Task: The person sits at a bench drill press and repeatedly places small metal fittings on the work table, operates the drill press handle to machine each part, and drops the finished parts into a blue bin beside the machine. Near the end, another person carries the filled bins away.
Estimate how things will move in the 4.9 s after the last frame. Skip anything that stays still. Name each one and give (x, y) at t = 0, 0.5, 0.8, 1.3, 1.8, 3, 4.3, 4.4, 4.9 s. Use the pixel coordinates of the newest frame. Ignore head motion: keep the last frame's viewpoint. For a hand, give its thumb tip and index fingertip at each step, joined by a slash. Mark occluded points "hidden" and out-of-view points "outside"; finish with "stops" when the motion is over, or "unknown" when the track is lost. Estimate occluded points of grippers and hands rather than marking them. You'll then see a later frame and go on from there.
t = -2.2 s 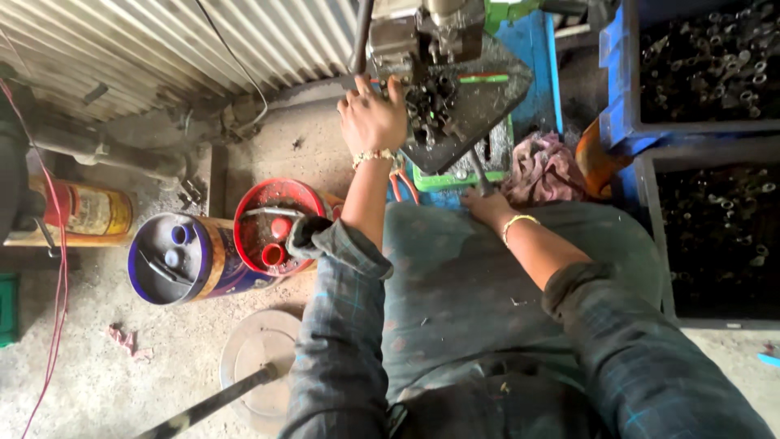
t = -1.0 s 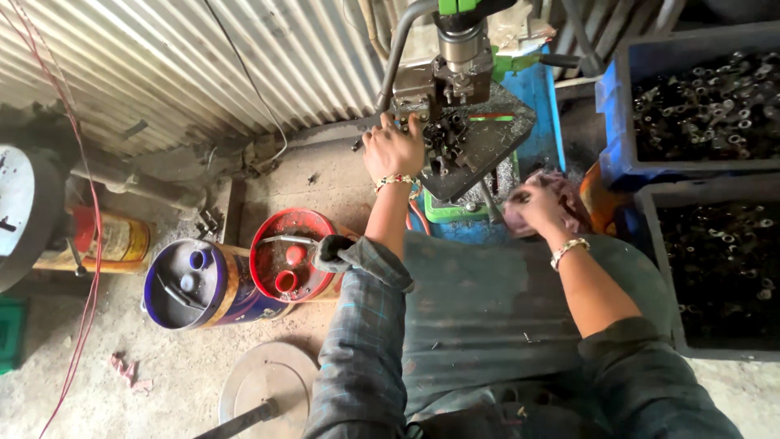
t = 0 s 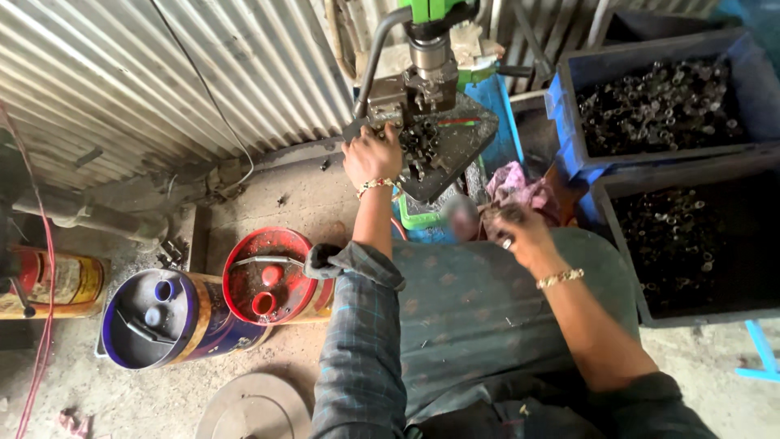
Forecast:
pink cloth rag: (519, 193) (519, 193) (519, 193) (519, 193) (510, 206) (545, 87) (560, 156) (568, 151) (557, 240)
handful of small metal fittings: (508, 221) (484, 151) (460, 119) (455, 106) hidden hidden hidden hidden hidden
left hand: (388, 124)/(367, 134) (389, 123)/(369, 139) (391, 122)/(372, 137) (393, 122)/(374, 137) (391, 124)/(373, 139) (389, 122)/(371, 137) (551, 112)/(543, 101) (570, 113)/(561, 92) (527, 243)/(487, 192)
right hand: (491, 216)/(495, 203) (489, 141)/(483, 138) (460, 111)/(453, 104) (458, 97)/(449, 88) (502, 184)/(514, 177) (565, 67)/(569, 44) (584, 152)/(597, 118) (569, 162)/(574, 125) (528, 242)/(510, 194)

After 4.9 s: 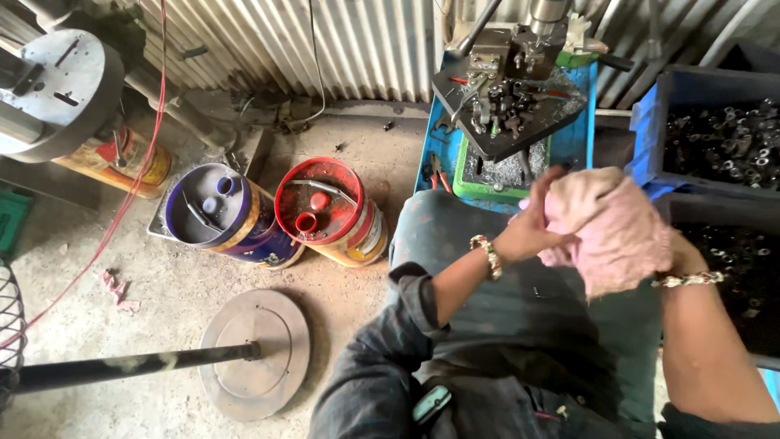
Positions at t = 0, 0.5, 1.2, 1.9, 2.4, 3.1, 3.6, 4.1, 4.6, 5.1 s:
pink cloth rag: (606, 229) (378, 162) (445, 162) (443, 170) stops
drill press feed handle: (650, 1) (650, 1) (650, 1) (650, 1) (650, 1) (650, 1) outside outside outside outside
small dark metal fitting: hidden (618, 216) (636, 255) (551, 107) (540, 80) hidden hidden hidden hidden hidden
left hand: (573, 230)/(548, 175) (349, 141)/(353, 141) (436, 132)/(405, 126) (482, 56)/(439, 45) (477, 63)/(436, 57) (498, 47)/(470, 31) (482, 56)/(463, 37) (496, 48)/(478, 28) (477, 50)/(458, 46) (463, 53)/(443, 46)
right hand: (575, 226)/(572, 178) (599, 217)/(594, 207) (620, 242)/(616, 239) (544, 101)/(542, 92) (533, 71)/(535, 58) outside outside outside outside outside

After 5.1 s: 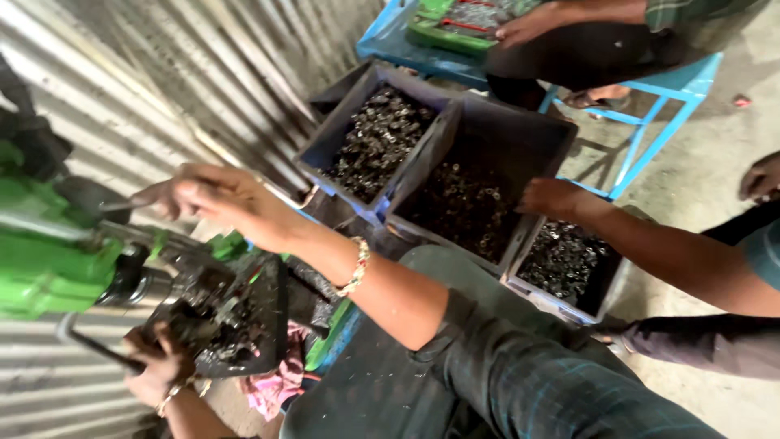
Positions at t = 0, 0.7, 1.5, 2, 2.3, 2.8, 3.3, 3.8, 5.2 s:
drill press feed handle: (122, 205) (134, 202) (182, 206) (182, 208) (182, 208) (182, 208) (182, 208) (182, 208) (123, 178)
left hand: (165, 322)/(146, 335) (166, 317)/(143, 328) (171, 316)/(121, 326) (173, 324)/(119, 364) (186, 323)/(136, 358) (188, 319)/(152, 356) (186, 319)/(156, 357) (187, 317)/(154, 351) (181, 317)/(150, 323)
right hand: (184, 190)/(185, 220) (206, 189)/(204, 214) (267, 208)/(247, 200) (236, 280)/(232, 259) (224, 288)/(225, 274) (284, 251)/(276, 241) (240, 284)/(236, 286) (221, 283)/(219, 283) unknown

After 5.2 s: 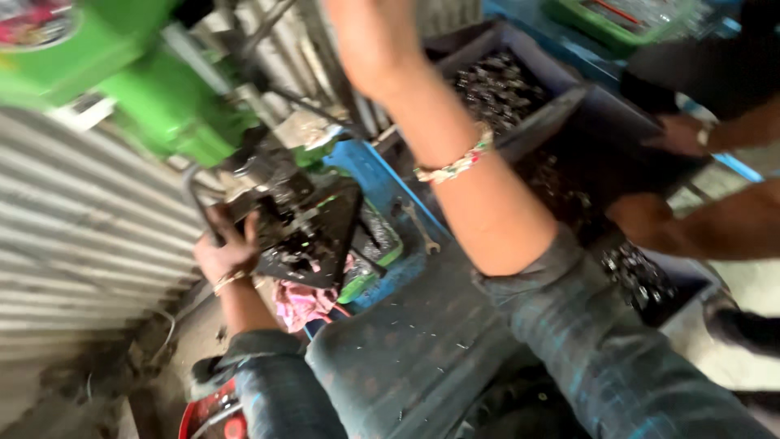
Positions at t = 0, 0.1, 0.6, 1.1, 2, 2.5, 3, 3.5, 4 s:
drill press feed handle: (270, 52) (267, 48) (290, 57) (291, 63) (294, 77) (308, 76) (303, 82) (318, 96) (314, 106)
left hand: (253, 211)/(224, 206) (251, 216)/(222, 211) (235, 224)/(206, 229) (237, 213)/(205, 203) (249, 213)/(217, 204) (258, 208)/(221, 199) (250, 211)/(224, 206) (252, 204)/(220, 194) (231, 207)/(221, 215)

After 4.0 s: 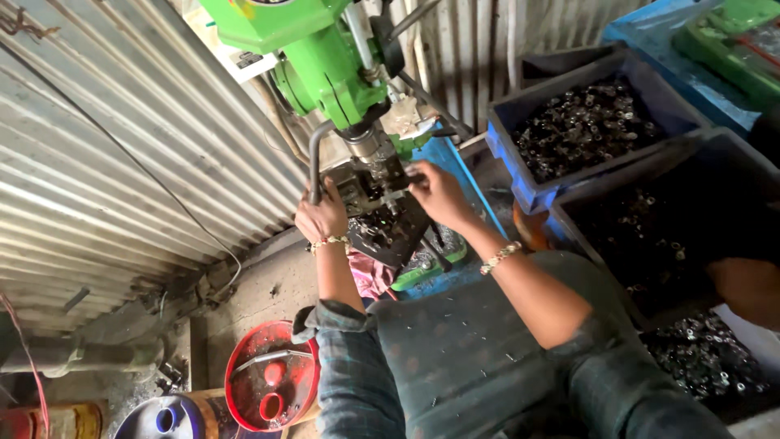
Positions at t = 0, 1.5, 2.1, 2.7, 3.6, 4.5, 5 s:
drill press feed handle: (427, 98) (427, 98) (427, 98) (427, 98) hidden (424, 57) (424, 59)
left hand: (327, 176)/(316, 182) (352, 192)/(316, 201) (355, 191)/(321, 199) (355, 192)/(322, 200) (341, 184)/(327, 169) (335, 183)/(321, 172) (335, 184)/(321, 172)
right hand: (410, 184)/(410, 167) (411, 212)/(410, 208) (397, 174)/(399, 177) (396, 165)/(392, 164) unknown

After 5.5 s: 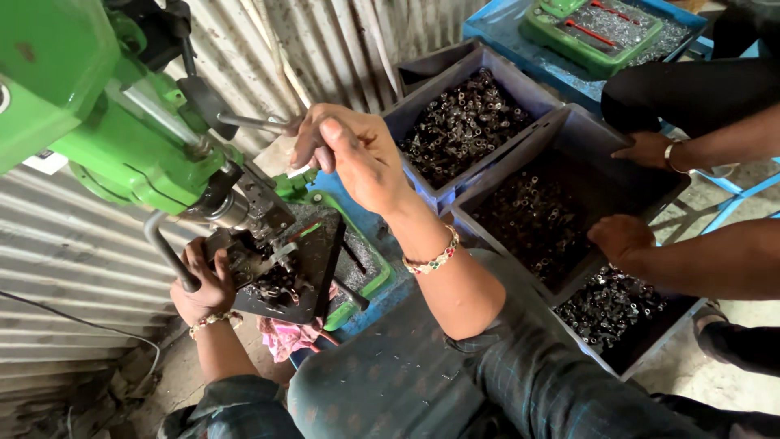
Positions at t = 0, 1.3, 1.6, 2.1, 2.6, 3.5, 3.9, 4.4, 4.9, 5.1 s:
drill press feed handle: (256, 123) (280, 144) stops
left hand: (221, 249)/(201, 238) (218, 259)/(182, 263) (239, 270)/(207, 289) (245, 257)/(208, 270) (235, 256)/(195, 271) (243, 254)/(216, 268) (242, 255)/(216, 272) (244, 257)/(220, 272) stops
right hand: (333, 122)/(304, 161) (354, 196)/(349, 168) (291, 222)/(294, 203) (301, 246)/(304, 244) (400, 260)/(399, 237) (431, 343)/(424, 327) (432, 329)/(427, 319) (434, 323)/(431, 316) (422, 318)/(424, 314) (414, 313)/(419, 308)

